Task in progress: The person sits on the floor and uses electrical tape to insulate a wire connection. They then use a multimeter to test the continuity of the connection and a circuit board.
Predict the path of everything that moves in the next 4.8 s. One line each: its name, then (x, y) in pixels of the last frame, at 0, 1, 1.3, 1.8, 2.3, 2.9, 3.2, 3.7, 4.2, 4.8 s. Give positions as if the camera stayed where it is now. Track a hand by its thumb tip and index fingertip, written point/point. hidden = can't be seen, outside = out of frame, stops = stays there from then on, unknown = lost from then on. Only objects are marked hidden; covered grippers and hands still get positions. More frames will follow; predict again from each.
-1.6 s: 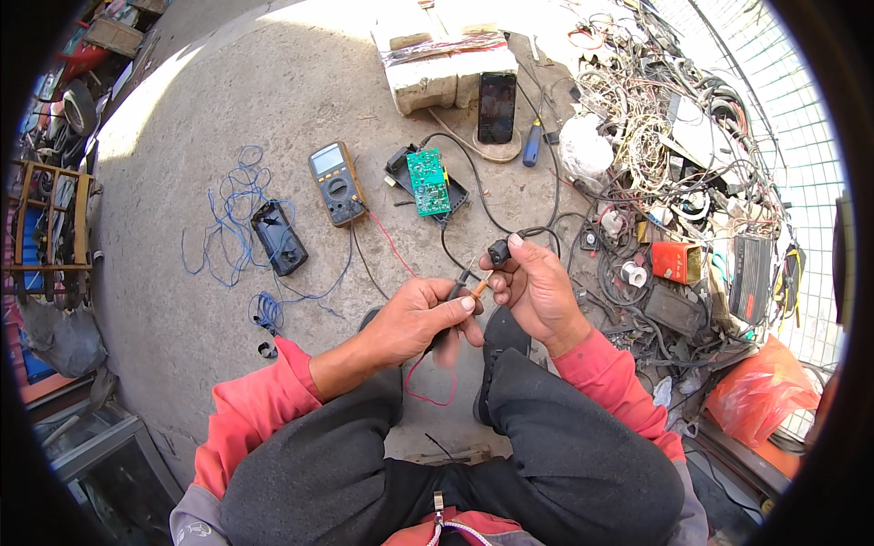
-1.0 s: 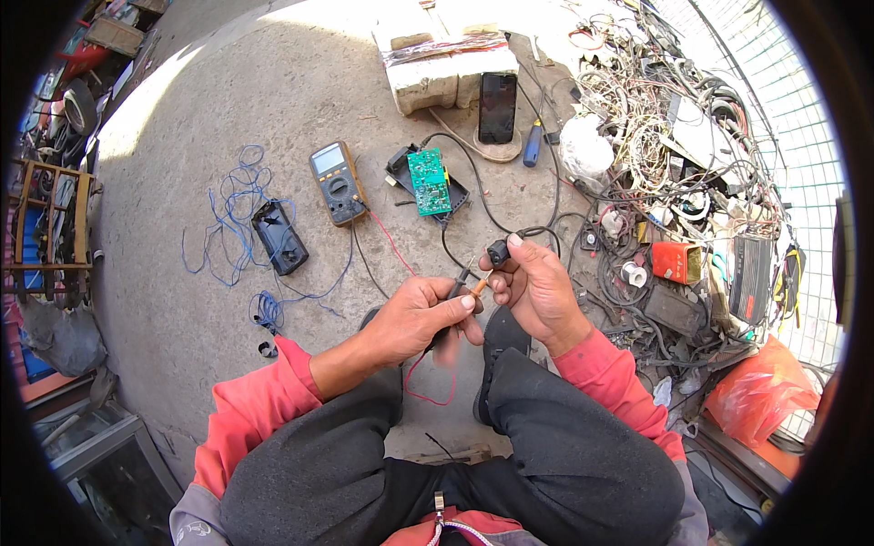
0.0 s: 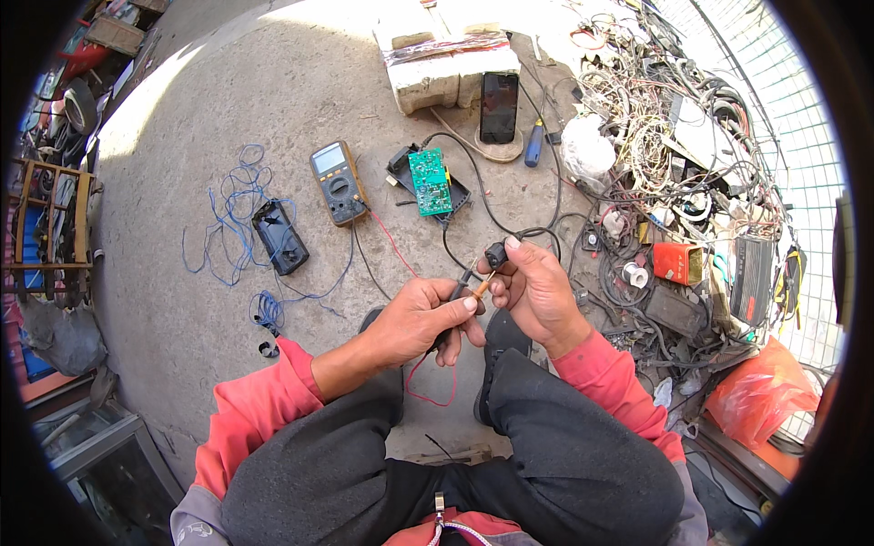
black power plug with cord: (497, 254) (495, 254) (495, 254) (494, 255) (495, 255) (496, 255) (494, 256) (488, 266) (486, 275) (493, 283)
orange test probe with red lead: (481, 289) (480, 290) (480, 289) (479, 290) (479, 289) (478, 288) (477, 289) (474, 293) (474, 299) (470, 320)
right hand: (518, 239)/(498, 256) (517, 238)/(499, 258) (517, 238)/(499, 258) (516, 239)/(498, 259) (516, 239)/(499, 259) (516, 238)/(499, 258) (514, 239)/(498, 258) (502, 251)/(492, 268) (497, 264)/(483, 280) (502, 274)/(492, 285)

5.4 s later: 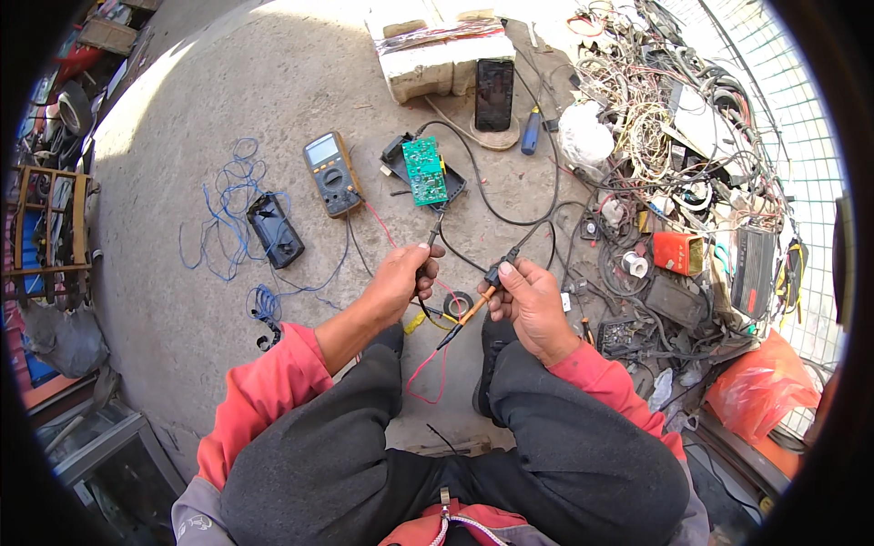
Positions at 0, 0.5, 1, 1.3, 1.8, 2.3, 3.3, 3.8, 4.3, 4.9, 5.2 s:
black test probe with lead: (427, 248) (423, 233) stops
left hand: (426, 246)/(441, 256) (428, 230)/(436, 234) (429, 219)/(437, 226) stops

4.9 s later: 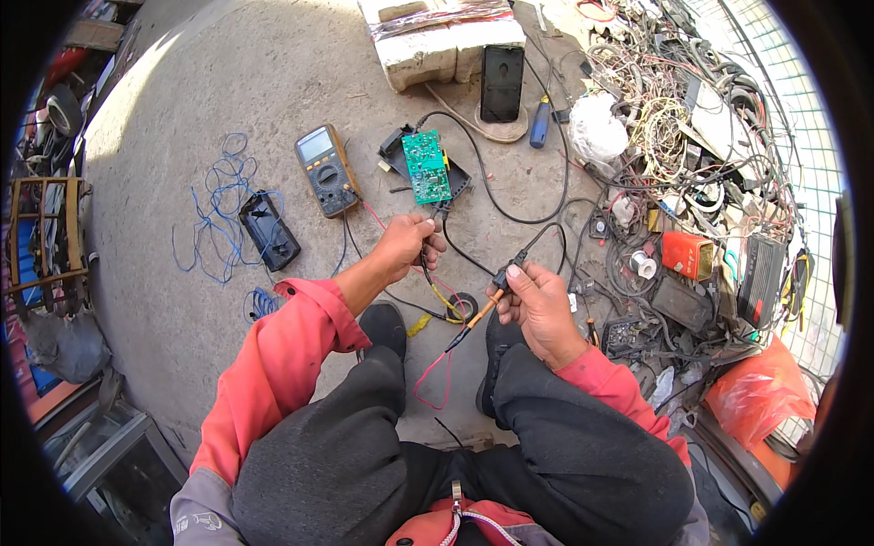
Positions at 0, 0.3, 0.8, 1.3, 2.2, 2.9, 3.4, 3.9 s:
black test probe with lead: (426, 229) (428, 228) (375, 215) (312, 185) (323, 180) stops
left hand: (433, 222)/(440, 229) (434, 222)/(441, 229) (380, 214)/(383, 231) (320, 180)/(311, 189) (330, 178)/(318, 175) (335, 175)/(324, 176) stops

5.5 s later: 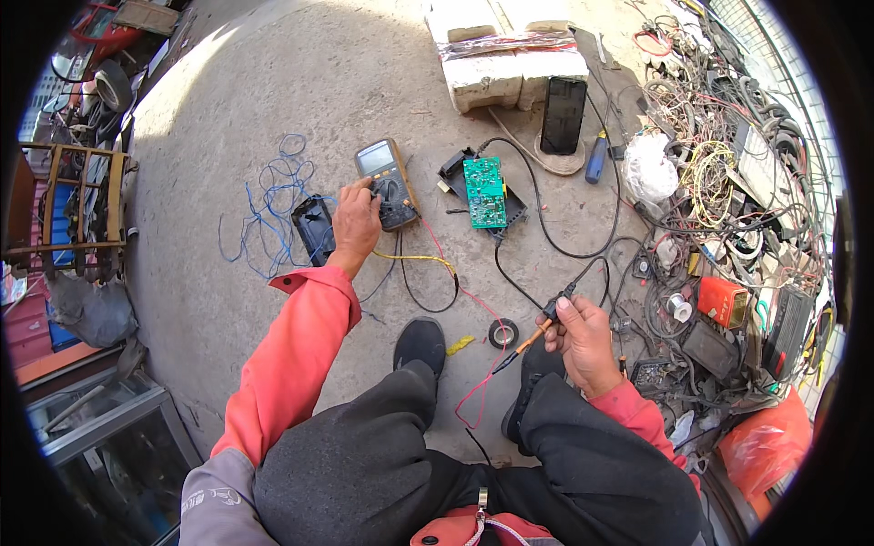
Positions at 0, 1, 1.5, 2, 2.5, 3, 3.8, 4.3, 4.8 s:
black test probe with lead: (371, 197) (374, 197) (405, 218) (470, 277) (499, 316) (504, 320) (471, 237) (474, 232) (476, 231)
left hand: (377, 198)/(371, 193) (379, 200)/(371, 197) (412, 224)/(402, 225) (484, 279)/(476, 281) (511, 319)/(506, 318) (516, 326)/(511, 321) (484, 230)/(472, 243) (487, 228)/(475, 237) (487, 231)/(479, 235)

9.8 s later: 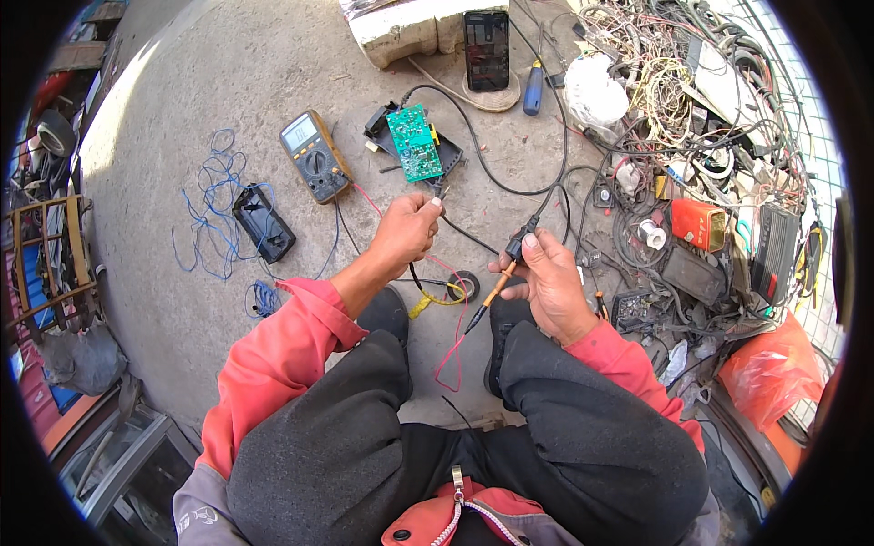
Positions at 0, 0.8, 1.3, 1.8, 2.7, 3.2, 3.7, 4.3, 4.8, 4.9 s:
black test probe with lead: (430, 206) (414, 193) (413, 190) stops
left hand: (440, 202)/(442, 214) (425, 190)/(428, 202) (425, 186)/(426, 199) stops

